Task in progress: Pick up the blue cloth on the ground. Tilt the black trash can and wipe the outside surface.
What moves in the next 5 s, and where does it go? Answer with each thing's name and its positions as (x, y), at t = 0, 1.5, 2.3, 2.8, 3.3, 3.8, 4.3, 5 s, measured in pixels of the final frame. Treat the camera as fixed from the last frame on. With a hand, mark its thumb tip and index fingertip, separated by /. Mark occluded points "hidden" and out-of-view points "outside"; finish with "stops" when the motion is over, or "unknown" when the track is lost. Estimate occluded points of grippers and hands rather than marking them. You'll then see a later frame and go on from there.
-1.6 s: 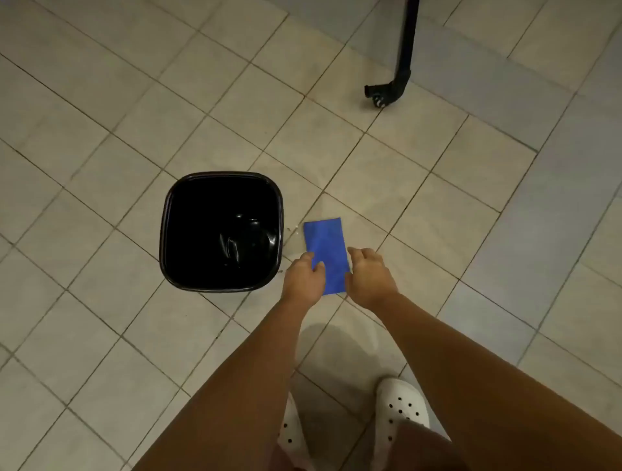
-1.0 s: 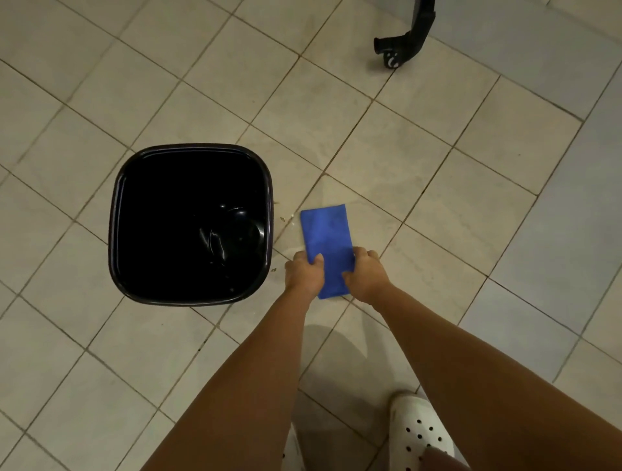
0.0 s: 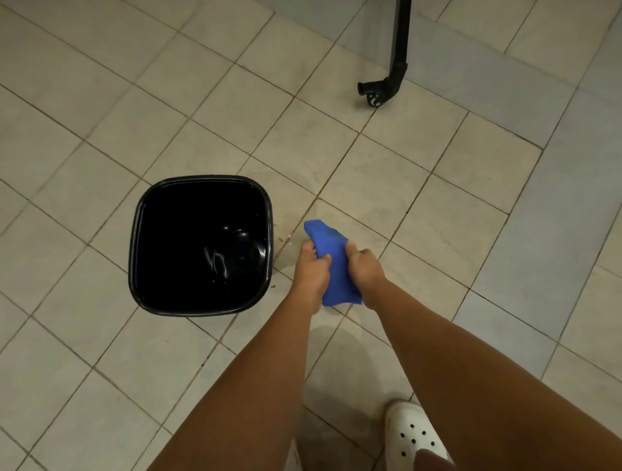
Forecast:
blue cloth: (335, 264) (307, 233) (337, 237) (344, 252) (338, 253) (335, 262) (321, 255) (310, 267)
black trash can: (202, 246) (202, 246) (202, 246) (199, 248) (181, 249) (236, 261) (257, 264) (252, 264)
left hand: (329, 258)/(328, 239) (261, 178)/(245, 150) (271, 205)/(247, 195) (270, 211)/(260, 219) (220, 203)/(211, 213) (184, 215)/(199, 218) (197, 222)/(204, 230) (187, 219)/(194, 224)
right hand: (348, 239)/(345, 258) (301, 173)/(295, 204) (350, 208)/(337, 211) (352, 223)/(344, 223) (347, 224)/(332, 235) (333, 234)/(333, 231) (322, 267)/(324, 238) (303, 270)/(312, 244)

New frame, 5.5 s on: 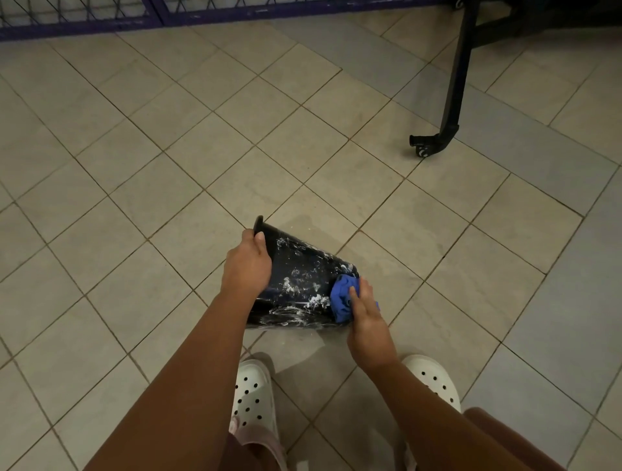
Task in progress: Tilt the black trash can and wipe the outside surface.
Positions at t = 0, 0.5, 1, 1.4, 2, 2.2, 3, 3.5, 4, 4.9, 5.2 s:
blue cloth: (345, 297) (342, 294) (338, 292) (348, 299) (342, 303) (347, 299) (349, 315) (349, 309) (346, 307) (343, 302) (337, 299)
right hand: (359, 330)/(353, 291) (356, 318)/(352, 275) (352, 311)/(348, 267) (356, 320)/(354, 277) (353, 326)/(343, 283) (356, 320)/(355, 277) (354, 335)/(333, 300) (349, 326)/(331, 289) (340, 325)/(323, 288) (338, 321)/(326, 282) (325, 317)/(304, 277)

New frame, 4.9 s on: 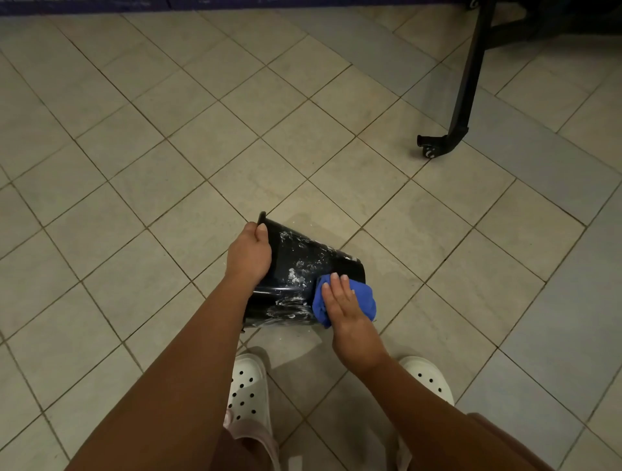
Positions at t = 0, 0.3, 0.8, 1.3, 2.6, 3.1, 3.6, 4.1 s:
blue cloth: (344, 301) (338, 298) (330, 301) (324, 300) (333, 287) (328, 296) stops
black trash can: (298, 277) (299, 278) (304, 276) (302, 277) (312, 275) (306, 276) (304, 276) (306, 284)
left hand: (259, 222)/(264, 229) (261, 222)/(266, 228) (264, 220)/(268, 226) (261, 222)/(267, 228) (273, 224)/(286, 232) (275, 224)/(293, 237) (270, 223)/(289, 234) (269, 231)/(287, 246)
right hand: (338, 319)/(328, 280) (325, 315)/(306, 274) (314, 319)/(292, 281) (304, 323)/(281, 281) (307, 292)/(299, 247) (297, 321)/(284, 286) (307, 313)/(285, 276) (309, 316)/(288, 279)

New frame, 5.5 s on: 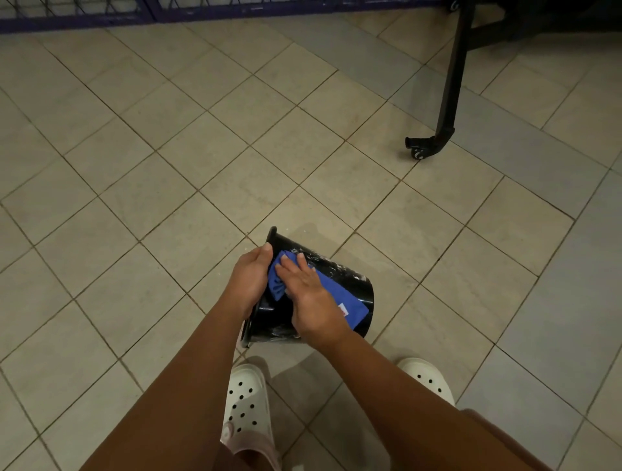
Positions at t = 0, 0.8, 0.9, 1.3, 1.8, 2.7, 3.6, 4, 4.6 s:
blue cloth: (319, 290) (321, 296) (323, 296) (320, 305) (320, 296) (325, 284) (319, 290) (322, 290) (329, 283)
black trash can: (304, 292) (305, 290) (305, 292) (303, 296) (303, 296) (309, 300) (308, 295) (311, 298) (313, 303)
left hand: (268, 243)/(287, 256) (264, 247)/(284, 256) (265, 246)/(283, 255) (264, 236)/(289, 263) (265, 234)/(289, 256) (276, 242)/(300, 259) (273, 241)/(296, 259) (277, 240)/(301, 261) (281, 245)/(305, 260)
right hand: (297, 294)/(283, 259) (303, 317)/(279, 281) (298, 316)/(282, 282) (302, 324)/(279, 292) (297, 308)/(282, 280) (312, 290)/(296, 255) (301, 297)/(282, 267) (304, 298)/(284, 271) (314, 286)/(301, 253)

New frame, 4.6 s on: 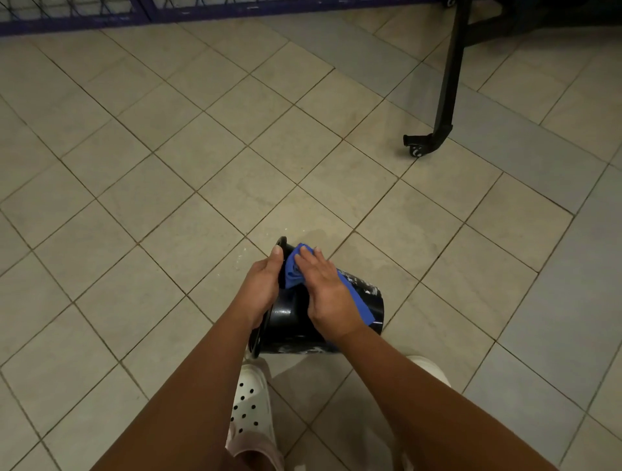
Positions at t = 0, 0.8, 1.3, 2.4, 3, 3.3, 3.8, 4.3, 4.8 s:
blue cloth: (328, 283) (336, 294) (336, 299) (329, 297) (333, 294) (338, 292) (341, 296) (350, 288) (348, 291)
black trash can: (313, 303) (303, 296) (300, 297) (297, 289) (294, 285) stops
left hand: (279, 246)/(304, 260) (260, 242)/(279, 260) (258, 242)/(275, 255) (248, 236)/(268, 249) (246, 238)/(259, 245) (246, 238)/(256, 245) (249, 235)/(259, 244) (244, 233)/(260, 250) (244, 234)/(262, 245)
right hand: (313, 286)/(300, 253) (321, 310)/(309, 272) (313, 314)/(307, 277) (321, 316)/(300, 279) (329, 321)/(318, 281) (339, 325)/(328, 280) (346, 328)/(331, 284) (348, 333)/(352, 274) (338, 338)/(345, 281)

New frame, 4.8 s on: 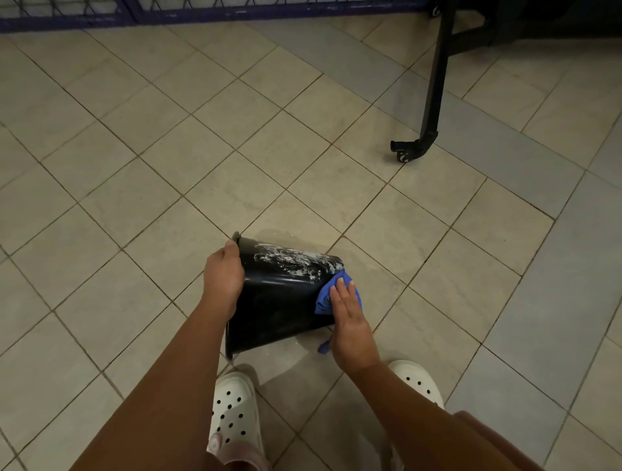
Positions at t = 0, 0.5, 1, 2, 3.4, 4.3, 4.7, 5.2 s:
blue cloth: (336, 296) (329, 296) (330, 285) (334, 290) (326, 295) (319, 288) (317, 287) (318, 283)
right hand: (326, 344)/(333, 287) (320, 344)/(322, 288) (332, 323)/(331, 266) (328, 313)/(341, 268) (324, 328)/(319, 281) (315, 318)/(310, 271) (312, 316)/(309, 267) (314, 303)/(312, 258)

